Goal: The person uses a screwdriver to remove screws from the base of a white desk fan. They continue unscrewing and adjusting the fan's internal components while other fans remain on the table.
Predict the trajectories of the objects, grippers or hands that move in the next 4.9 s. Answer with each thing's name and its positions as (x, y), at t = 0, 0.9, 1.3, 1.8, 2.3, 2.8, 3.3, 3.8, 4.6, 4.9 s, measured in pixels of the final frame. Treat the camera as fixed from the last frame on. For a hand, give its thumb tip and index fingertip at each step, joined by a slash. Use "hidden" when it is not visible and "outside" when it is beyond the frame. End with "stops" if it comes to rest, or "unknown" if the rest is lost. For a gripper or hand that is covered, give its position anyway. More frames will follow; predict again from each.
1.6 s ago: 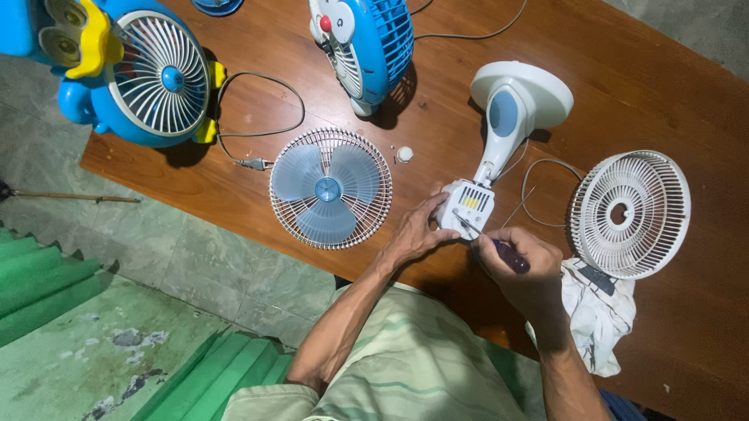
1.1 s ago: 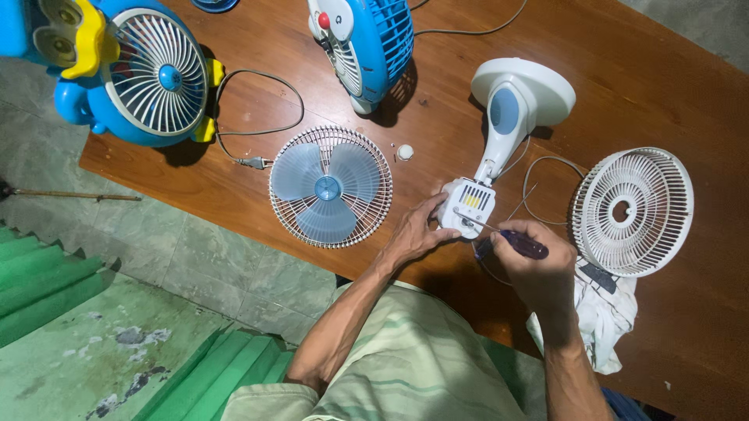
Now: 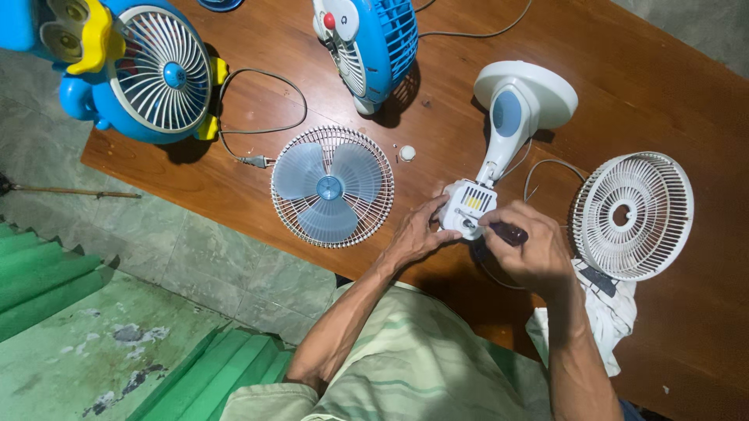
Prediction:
purple-handled screwdriver: (497, 228) (502, 248) (507, 250) (480, 257) (512, 251) (518, 243) (492, 234) (511, 229) (524, 230) (519, 228)
right hand: (483, 236)/(489, 234) (485, 242)/(486, 243) (494, 235)/(497, 237) (465, 251)/(469, 245) (499, 245)/(501, 238) (498, 234)/(499, 228) (472, 234)/(474, 230) (483, 220)/(477, 215) (493, 216)/(488, 219) (484, 214)/(485, 224)

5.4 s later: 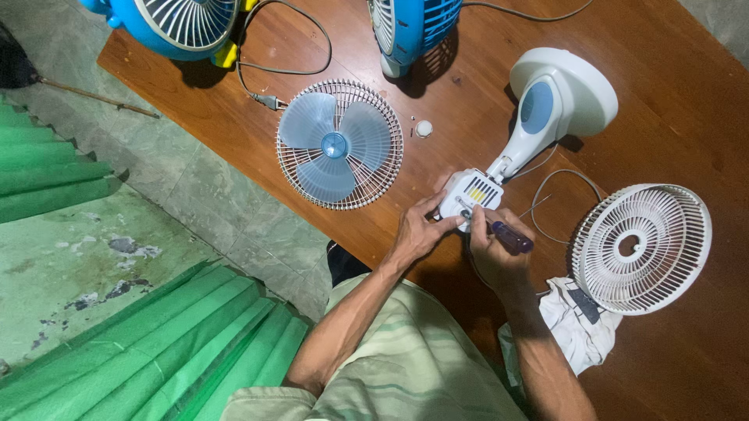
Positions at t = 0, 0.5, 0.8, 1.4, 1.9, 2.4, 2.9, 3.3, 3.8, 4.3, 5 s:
purple-handled screwdriver: (499, 229) (517, 228) (513, 231) (500, 222) (527, 225) (508, 221) (513, 211) (525, 215) (513, 220) (515, 209) (512, 204)
right hand: (471, 211)/(470, 216) (485, 210)/(487, 213) (484, 211)/(488, 213) (476, 210)/(475, 200) (496, 205)/(492, 213) (476, 210)/(477, 205) (481, 206)/(481, 200) (489, 203)/(489, 200) (479, 206)/(482, 200) (481, 204)/(482, 211) (484, 204)/(484, 198)

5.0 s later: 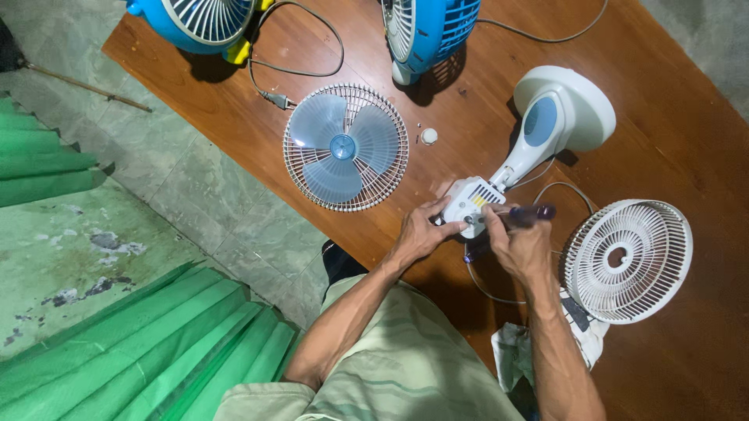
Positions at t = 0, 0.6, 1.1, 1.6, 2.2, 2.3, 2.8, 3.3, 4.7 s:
purple-handled screwdriver: (513, 213) (513, 228) (516, 225) (504, 230) (509, 227) (506, 228) (520, 229) (511, 217) (505, 226)
right hand: (487, 212)/(486, 206) (481, 215)/(482, 209) (484, 216)/(484, 218) (478, 216)/(477, 214) (479, 215)/(479, 210) (479, 215)/(477, 210) (485, 215)/(484, 209) (479, 211)/(481, 212) (474, 218)/(469, 207)

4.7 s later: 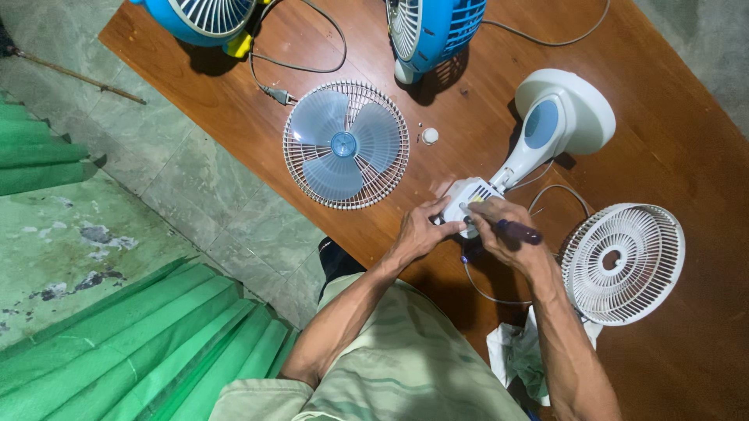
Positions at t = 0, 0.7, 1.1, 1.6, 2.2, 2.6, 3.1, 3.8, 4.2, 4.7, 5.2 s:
purple-handled screwdriver: (504, 227) (521, 211) (518, 230) (514, 223) (506, 235) (517, 221) (502, 236) (514, 219) (505, 236) (517, 218) (502, 228)
right hand: (474, 218)/(469, 207) (481, 209)/(479, 203) (484, 219)/(484, 214) (478, 214)/(482, 212) (473, 219)/(472, 212) (479, 212)/(481, 209) (474, 219)/(473, 211) (479, 211)/(482, 210) (476, 220)/(475, 212) (480, 210)/(484, 210) (473, 215)/(475, 207)

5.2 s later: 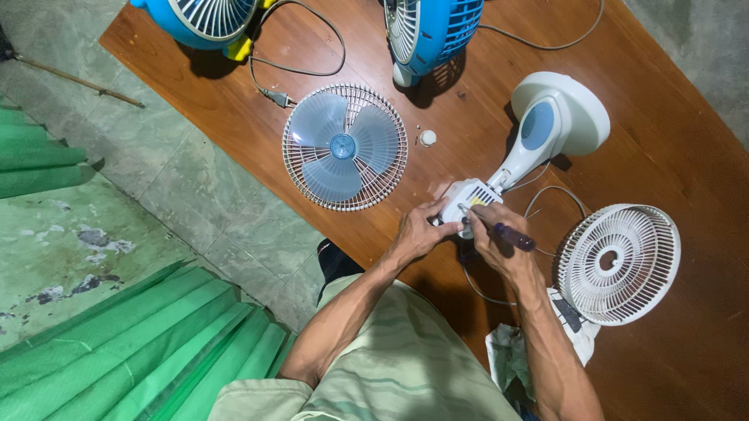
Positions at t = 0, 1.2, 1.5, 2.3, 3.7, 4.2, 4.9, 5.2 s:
purple-handled screwdriver: (501, 229) (506, 234) (518, 224) stops

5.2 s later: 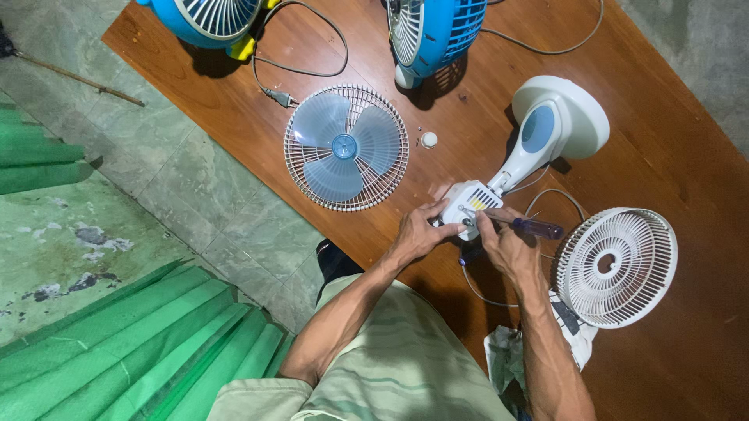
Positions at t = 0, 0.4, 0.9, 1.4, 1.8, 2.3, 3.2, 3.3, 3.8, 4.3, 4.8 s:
purple-handled screwdriver: (518, 223) (504, 224) (512, 220) (500, 216) (515, 216) (514, 218) (515, 220) (515, 218) (515, 210) (506, 224) (531, 218)

